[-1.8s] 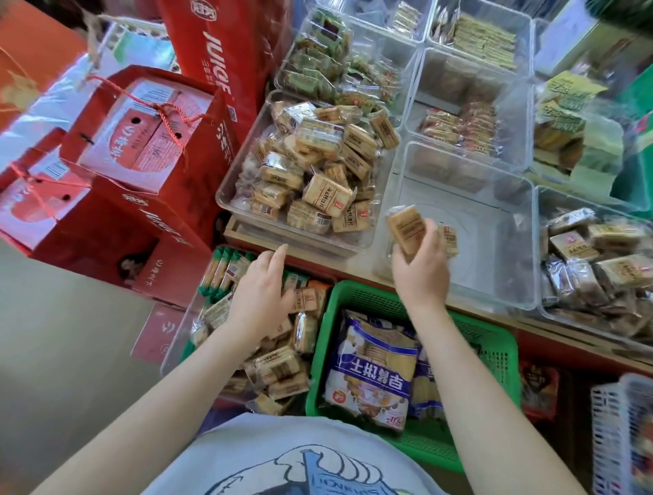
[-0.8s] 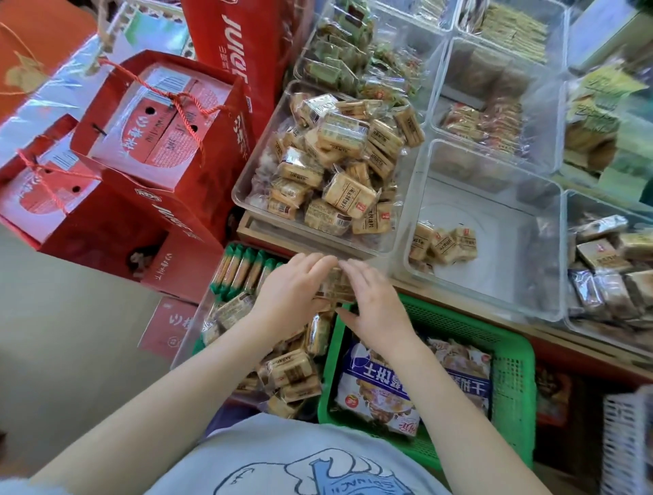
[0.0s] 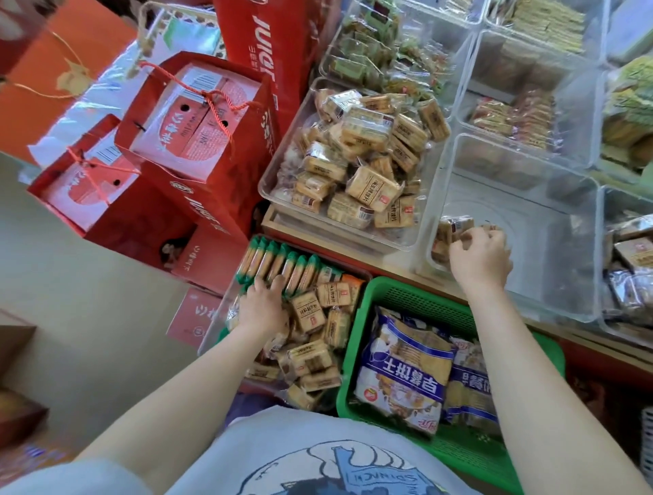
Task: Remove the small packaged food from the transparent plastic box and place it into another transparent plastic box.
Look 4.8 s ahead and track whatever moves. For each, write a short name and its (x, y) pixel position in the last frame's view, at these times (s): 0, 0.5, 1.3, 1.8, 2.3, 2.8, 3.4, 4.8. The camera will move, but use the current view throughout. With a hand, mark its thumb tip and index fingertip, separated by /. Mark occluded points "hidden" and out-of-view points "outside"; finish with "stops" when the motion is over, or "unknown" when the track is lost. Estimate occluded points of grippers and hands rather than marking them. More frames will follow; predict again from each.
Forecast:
tan wrapped biscuit packet: hidden (341, 290) (473, 229) (489, 241) (489, 241) hidden hidden hidden
tan wrapped biscuit packet: hidden hidden hidden (287, 302) (439, 253) (472, 228) (503, 222) (503, 222)
tan wrapped biscuit packet: hidden hidden hidden hidden hidden (313, 304) (367, 282) (462, 243)
left hand: (275, 311)/(278, 276) (338, 302)/(342, 253) (288, 336)/(286, 281) (295, 306)/(283, 281) (327, 282)/(323, 250) (305, 323)/(311, 279) (347, 309)/(361, 263) (367, 286)/(361, 267)
right hand: (462, 243)/(464, 240) (346, 284)/(352, 274) (471, 239)/(474, 227) (407, 280)/(398, 270) (424, 266)/(432, 256) (461, 242)/(475, 226) (360, 288)/(366, 273) (380, 285)/(377, 269)

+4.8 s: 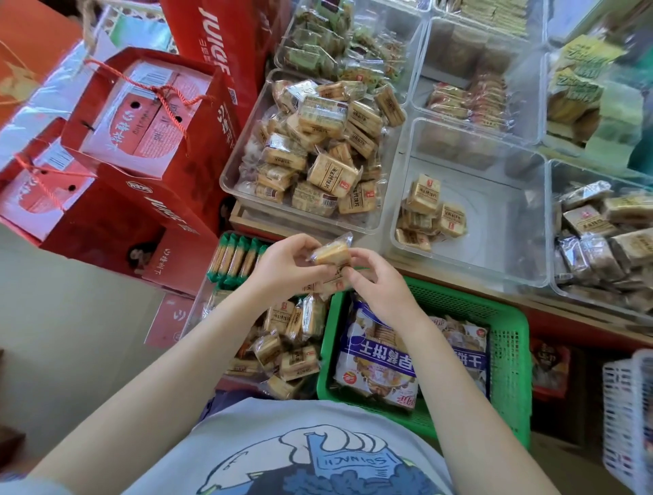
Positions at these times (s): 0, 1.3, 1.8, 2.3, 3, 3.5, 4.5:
tan wrapped biscuit packet: (332, 252) (426, 227) (426, 227) hidden hidden hidden hidden
tan wrapped biscuit packet: hidden (284, 313) (362, 242) (420, 204) (426, 227) (426, 227) hidden
tan wrapped biscuit packet: (311, 282) (311, 282) (311, 282) (311, 282) (316, 281) (342, 269) (447, 204)
left hand: (332, 270)/(326, 252) (268, 322)/(278, 315) (321, 259)/(324, 227) (299, 281)/(302, 267) (312, 298)/(309, 260) (329, 286)/(330, 251) (330, 195)/(344, 155)
right hand: (345, 267)/(342, 252) (388, 254)/(379, 253) (361, 255)/(364, 237) (411, 215)/(428, 194) (360, 278)/(352, 280) (368, 268)/(372, 250) (419, 208)/(431, 195)

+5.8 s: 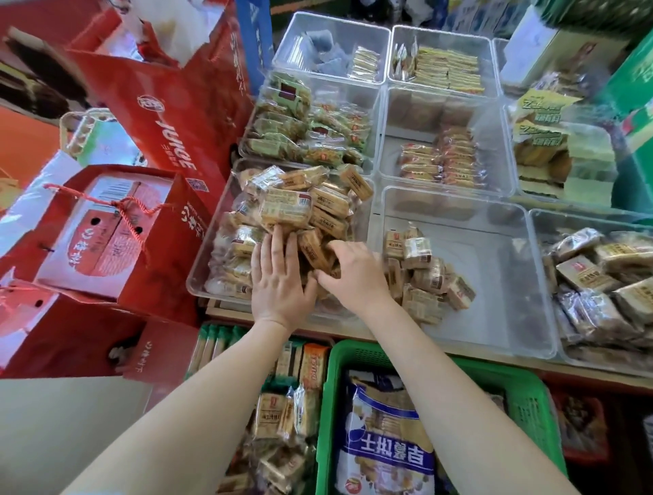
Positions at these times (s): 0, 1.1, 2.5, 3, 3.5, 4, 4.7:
tan wrapped biscuit packet: (316, 250) (404, 239) hidden hidden hidden hidden hidden
tan wrapped biscuit packet: (286, 208) (286, 208) (286, 208) (315, 213) (401, 223) (406, 227) hidden
tan wrapped biscuit packet: (332, 200) (332, 200) (332, 200) (332, 200) (332, 200) (320, 221) (397, 223)
right hand: (317, 267)/(328, 245) (398, 245)/(405, 235) (351, 211)/(349, 209) (316, 214)/(339, 206) (397, 240)/(398, 222) (324, 234)/(335, 204) (384, 254)/(386, 218)

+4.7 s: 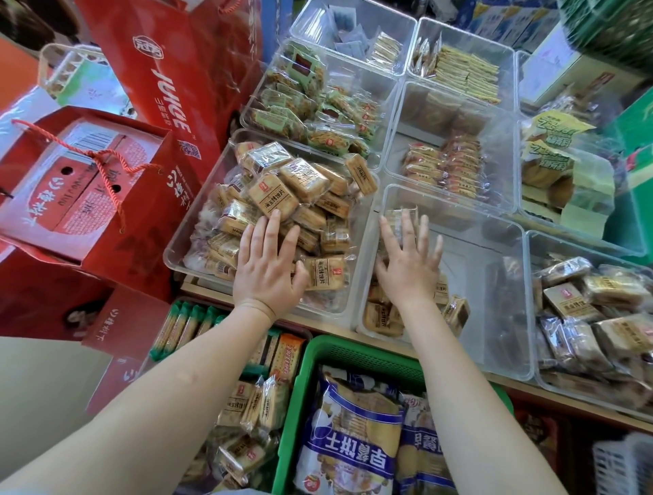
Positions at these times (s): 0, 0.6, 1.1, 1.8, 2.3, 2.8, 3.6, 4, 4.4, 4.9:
tan wrapped biscuit packet: (400, 225) (417, 235) hidden hidden hidden hidden hidden hidden hidden hidden
tan wrapped biscuit packet: (360, 175) (360, 175) (357, 170) (413, 240) hidden hidden hidden hidden hidden hidden
tan wrapped biscuit packet: (333, 205) (333, 205) (333, 205) (333, 205) (334, 203) (373, 218) hidden hidden hidden hidden
tan wrapped biscuit packet: (323, 272) (323, 272) (323, 272) (323, 272) (323, 272) (323, 272) (323, 272) (421, 253) (419, 271) (419, 271)
right hand: (378, 254)/(386, 217) (395, 258)/(411, 236) (345, 196)/(346, 173) (402, 253)/(404, 237) (326, 204)/(348, 187) (365, 226)/(392, 212) (338, 285)/(331, 250) (405, 263)/(433, 256) (366, 227)/(377, 225) (333, 239)/(346, 224)

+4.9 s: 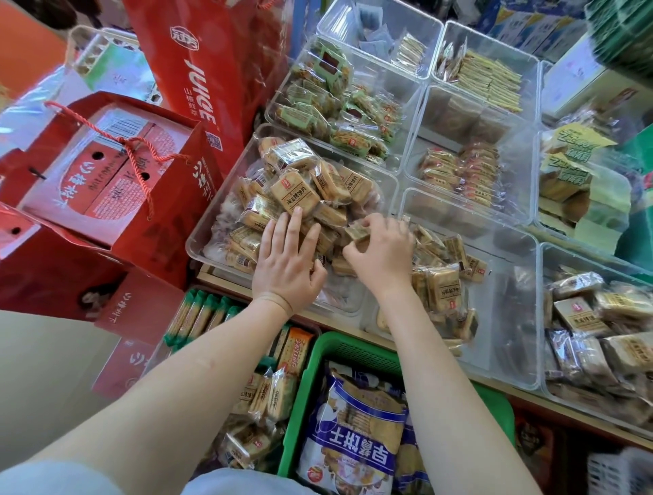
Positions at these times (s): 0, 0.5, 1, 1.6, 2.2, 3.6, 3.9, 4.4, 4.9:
tan wrapped biscuit packet: (358, 234) (428, 267) (445, 293) hidden hidden hidden hidden hidden hidden
tan wrapped biscuit packet: hidden hidden (309, 257) (351, 288) (427, 302) hidden hidden hidden hidden
tan wrapped biscuit packet: (343, 265) (343, 265) (343, 265) (343, 265) (343, 265) (343, 265) (344, 266) (345, 253) (455, 282)
left hand: (317, 260)/(311, 226) (321, 260)/(310, 238) (307, 276)/(303, 252) (357, 267)/(350, 263) (290, 330)/(283, 282) (310, 296)/(287, 294) (314, 299)/(289, 293) (315, 298)/(294, 273) (319, 304)/(294, 272)
right hand: (352, 239)/(365, 225) (412, 279)/(427, 278) (405, 311)/(408, 301) (363, 319)/(378, 288) (393, 313)/(411, 290) (424, 307)/(435, 312) (356, 257)/(366, 246) (326, 258)/(361, 230) (444, 288)/(446, 269)

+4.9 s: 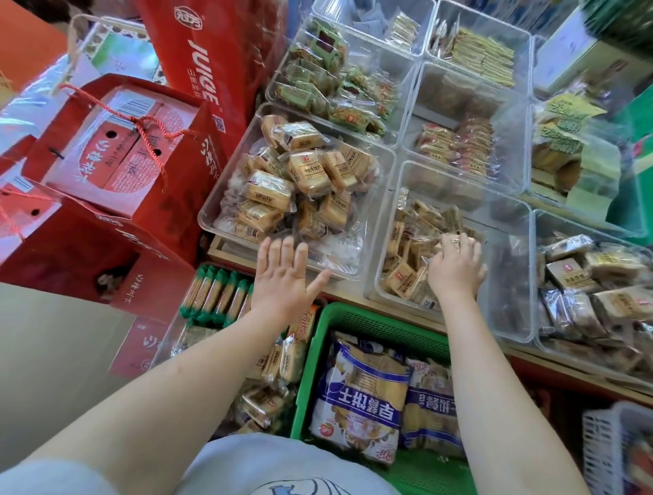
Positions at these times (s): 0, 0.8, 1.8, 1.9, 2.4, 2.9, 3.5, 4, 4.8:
tan wrapped biscuit packet: (452, 245) (440, 261) (440, 261) (440, 261) hidden hidden hidden hidden hidden
tan wrapped biscuit packet: (339, 169) (338, 171) (415, 227) (415, 227) (415, 227) (415, 227) (415, 227) hidden hidden
tan wrapped biscuit packet: (335, 208) (335, 208) (330, 197) (332, 197) (402, 229) (402, 235) (411, 234) hidden hidden
tan wrapped biscuit packet: (309, 173) (309, 173) (309, 173) (309, 173) (309, 173) (309, 173) (327, 187) (397, 241) (422, 224)
tan wrapped biscuit packet: hidden hidden (312, 219) (312, 219) (312, 219) (312, 219) (312, 219) (312, 219) (334, 214)
left hand: (325, 268)/(300, 242) (332, 277)/(302, 239) (329, 276)/(302, 240) (328, 275)/(303, 240) (328, 276)/(302, 242) (317, 260)/(310, 236) (324, 210)/(327, 163) (378, 271)/(380, 209) (346, 240)/(342, 231)
right hand: (442, 253)/(444, 237) (335, 188)/(345, 182) (323, 206)/(341, 186) (327, 207)/(346, 188) (391, 241)/(409, 214) (389, 243)/(395, 226) (376, 253)/(384, 237) (387, 248)/(408, 221) (388, 248)/(401, 228)

